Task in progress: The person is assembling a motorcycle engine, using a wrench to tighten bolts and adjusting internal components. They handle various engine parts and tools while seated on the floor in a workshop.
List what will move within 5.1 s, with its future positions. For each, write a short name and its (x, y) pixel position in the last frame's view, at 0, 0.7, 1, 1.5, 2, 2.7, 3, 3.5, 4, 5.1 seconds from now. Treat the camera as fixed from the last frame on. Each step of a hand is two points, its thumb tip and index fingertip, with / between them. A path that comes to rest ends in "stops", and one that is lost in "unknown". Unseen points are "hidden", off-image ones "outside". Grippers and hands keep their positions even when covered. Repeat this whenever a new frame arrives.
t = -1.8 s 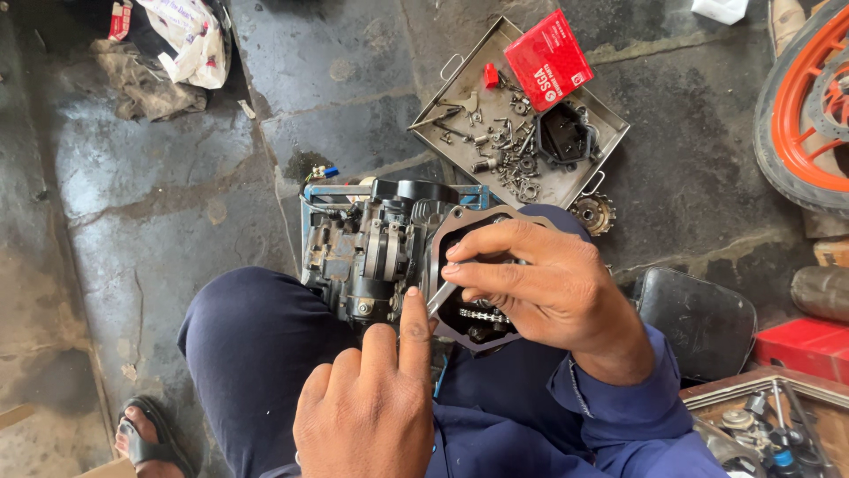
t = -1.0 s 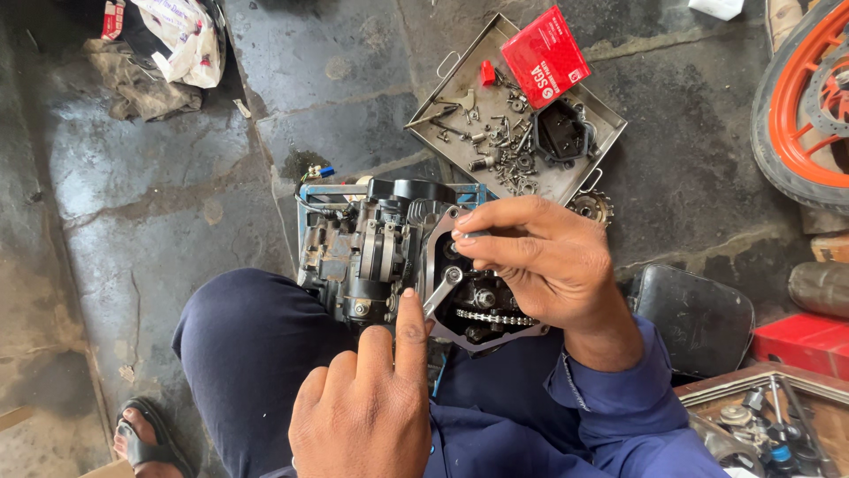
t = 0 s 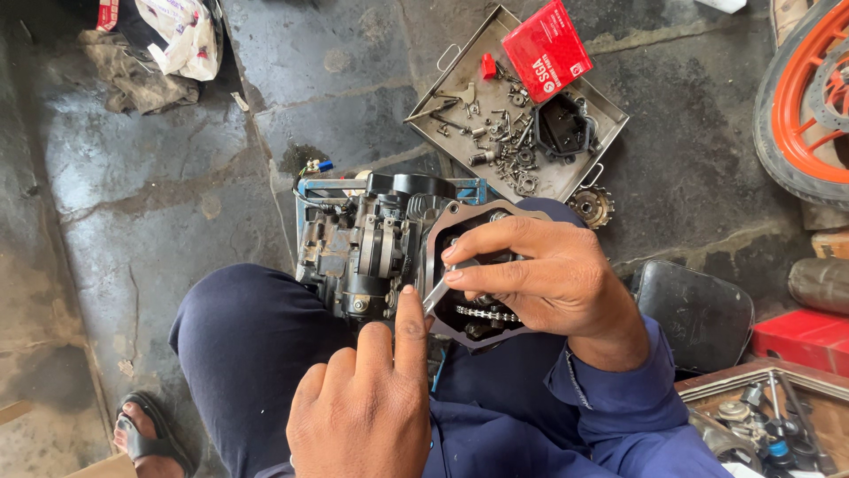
silver ring wrench: (431, 299) (426, 296) (412, 271) (412, 258) (417, 243) (391, 226) (356, 223) (414, 278) (416, 275) (423, 273)
knurled tappet adjusting tool: (463, 266) (490, 231) (468, 239) (463, 245) (466, 247) (510, 223) (518, 209) (525, 202) (516, 203) (516, 208)
left hand: (406, 339)/(398, 288) (387, 340)/(405, 274) (383, 299)/(405, 246) (395, 290)/(398, 227) (375, 306)/(400, 211) (430, 267)/(352, 218) (415, 250)/(360, 212) (432, 280)/(439, 255) (436, 277)/(435, 257) (426, 280)/(433, 259)
right hand: (473, 287)/(456, 274) (488, 253)/(488, 224) (468, 257)/(470, 231) (461, 266)/(462, 247) (467, 265)/(473, 235) (532, 243)/(523, 204) (540, 225)/(527, 188) (550, 219)/(533, 181) (537, 218)/(523, 182) (536, 222)/(525, 187)

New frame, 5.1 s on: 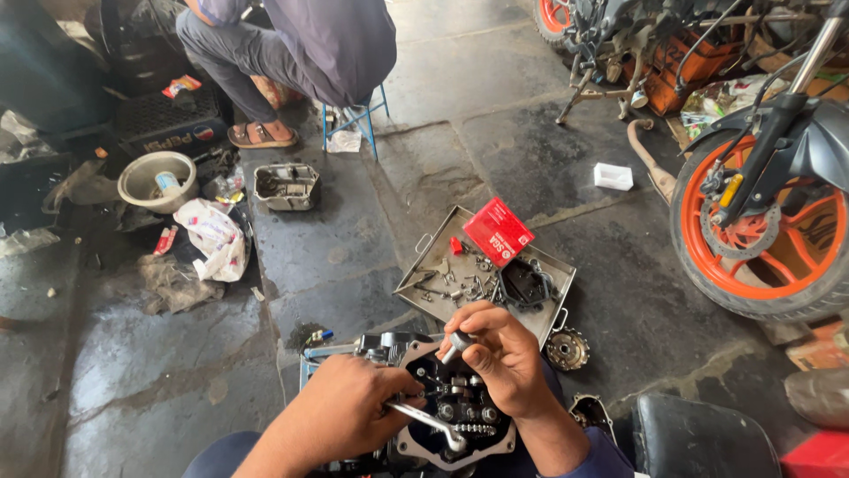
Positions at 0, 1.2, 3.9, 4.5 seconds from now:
silver ring wrench: (405, 410) (385, 373) hidden (380, 412)
knurled tappet adjusting tool: (458, 345) (461, 348) hidden (434, 350)
left hand: (407, 415)/(411, 397) (406, 392)/(404, 353) (367, 378)/(377, 345) (386, 421)/(389, 379)

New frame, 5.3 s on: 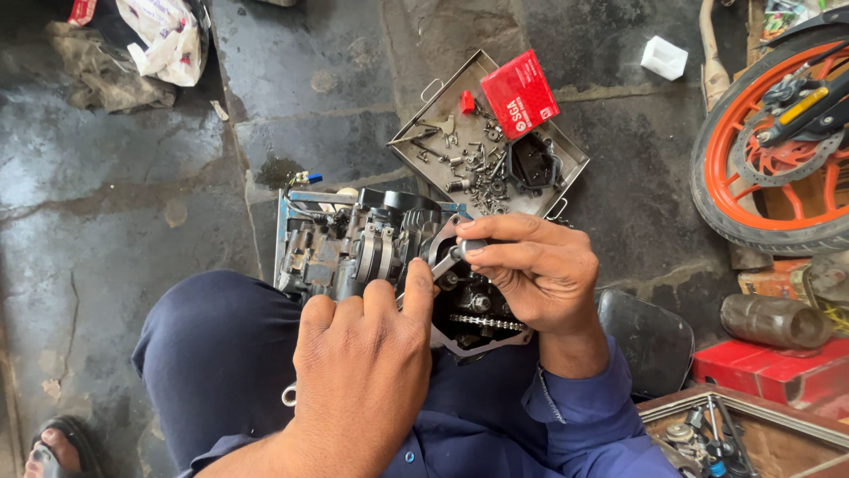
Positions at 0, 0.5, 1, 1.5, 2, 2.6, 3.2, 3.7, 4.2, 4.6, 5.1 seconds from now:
silver ring wrench: (401, 300) (399, 300) (401, 298) (402, 299) (402, 297) (401, 297) (401, 298) (399, 299) (430, 243) (419, 242) (435, 266)
knurled tappet adjusting tool: (471, 247) (470, 247) (466, 249) (466, 248) (471, 243) (466, 244) (474, 244) (473, 240) (475, 243) (489, 242) (504, 237)
left hand: (403, 319)/(413, 263) (403, 319)/(411, 263) (404, 317)/(409, 266) (406, 317)/(412, 266) (404, 318)/(411, 266) (404, 316)/(410, 264) (403, 316)/(411, 266) (404, 315)/(411, 266) (376, 251)/(411, 235) (378, 269)/(414, 229) (392, 326)/(427, 242)
right hand: (470, 260)/(474, 251) (463, 272)/(469, 249) (459, 274)/(472, 244) (473, 252)/(469, 238) (484, 240)/(478, 231) (465, 255)/(472, 237) (477, 258)/(484, 235) (482, 247)/(483, 232) (483, 248)/(484, 236) (507, 246)/(502, 235) (529, 242)/(516, 226)

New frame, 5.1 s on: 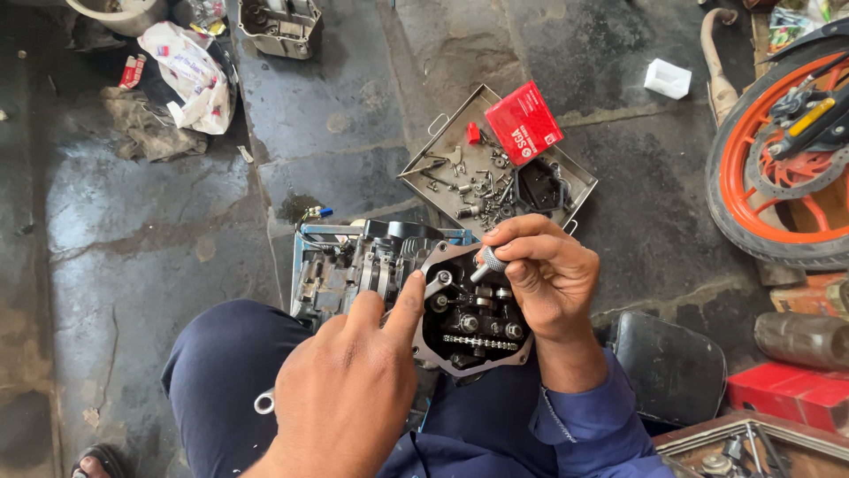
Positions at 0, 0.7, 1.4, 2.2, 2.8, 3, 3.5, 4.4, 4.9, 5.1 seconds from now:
silver ring wrench: (427, 291) (410, 315) (406, 298) (402, 281) (408, 258) (410, 325) (417, 320) (416, 322) (439, 284) (458, 270)
knurled tappet adjusting tool: (490, 262) (484, 263) (466, 259) (491, 258) (489, 259) (490, 258) (490, 259) (490, 258) stops
left hand: (389, 348)/(419, 269) (413, 347)/(437, 263) (432, 311)/(419, 267) (410, 304)/(442, 259) (413, 281)/(401, 245) (431, 314)/(431, 283) (434, 321)/(433, 296) (437, 314)/(434, 296) (425, 285)/(434, 273) (427, 268)/(425, 271)
right hand: (512, 265)/(501, 251) (505, 264)/(496, 254) (454, 242)/(452, 235) (511, 256)/(501, 245) stops

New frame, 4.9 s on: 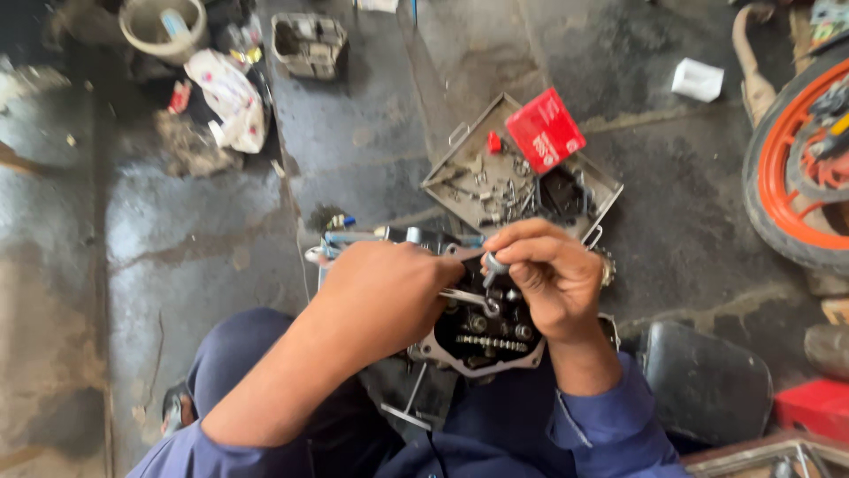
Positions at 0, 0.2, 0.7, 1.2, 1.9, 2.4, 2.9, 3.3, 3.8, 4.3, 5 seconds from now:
silver ring wrench: (448, 293) (467, 280) (465, 281) (461, 279) (466, 284) (433, 301) (404, 275) (409, 271) (418, 288) (389, 274) (382, 300)
knurled tappet adjusting tool: (495, 266) (495, 263) (504, 259) (508, 256) (509, 261) (513, 268) (514, 270) (513, 271) (513, 268) (504, 264) (489, 274)
left hand: (435, 294)/(444, 282) (437, 278)/(435, 281) (435, 285)/(438, 280) (438, 284)/(442, 279) (441, 288)/(459, 264) (387, 316)/(441, 282) (390, 306)/(444, 281) (401, 298)/(451, 284) (409, 284)/(444, 238) (351, 265)/(374, 264) (341, 309)/(363, 292)
right hand: (511, 264)/(500, 256) (514, 263)/(502, 254) (523, 258)/(511, 246) (529, 252)/(515, 243) (535, 255)/(519, 246) (539, 267)/(526, 253) (538, 270)/(527, 256) (538, 270)/(525, 258) (537, 266)/(524, 255) (524, 261)/(513, 252) (503, 271)/(495, 261)

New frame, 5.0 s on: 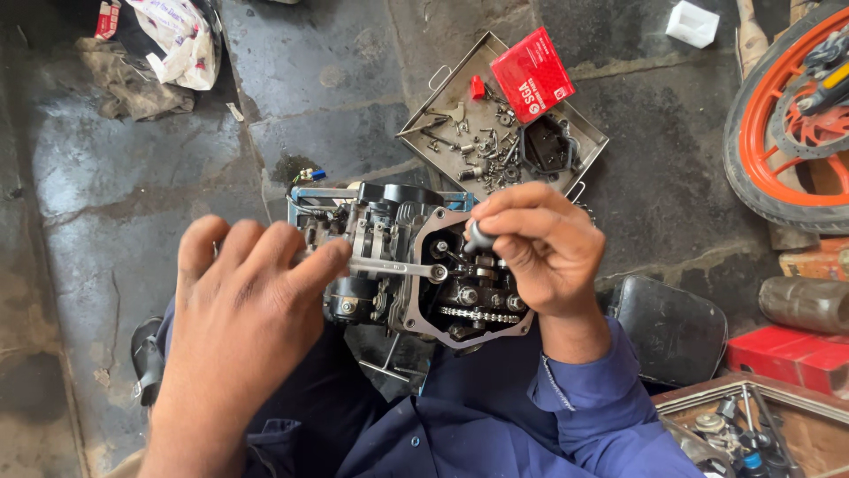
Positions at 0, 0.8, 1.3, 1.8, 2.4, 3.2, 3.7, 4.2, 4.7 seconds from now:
silver ring wrench: (358, 264) (375, 320) (374, 320) (375, 323) (377, 324) (355, 261) (365, 236) (359, 246) (364, 243)
knurled tappet adjusting tool: (479, 236) (444, 271) (439, 270) (441, 270) (444, 271) (455, 263) (448, 255) (485, 262) (488, 264)
left hand: (311, 275)/(336, 256) (360, 348)/(354, 314) (361, 352)/(353, 318) (364, 354)/(356, 320) (365, 354)/(356, 325) (298, 274)/(336, 261) (318, 233)/(351, 224) (329, 250)/(346, 234) (338, 251)/(347, 239)
right hand: (496, 233)/(486, 221) (456, 275)/(450, 264) (451, 274)/(445, 260) (451, 284)/(454, 265) (455, 287)/(457, 267) (468, 273)/(467, 256) (462, 260)/(461, 249) (510, 275)/(502, 260) (509, 274)/(501, 262)

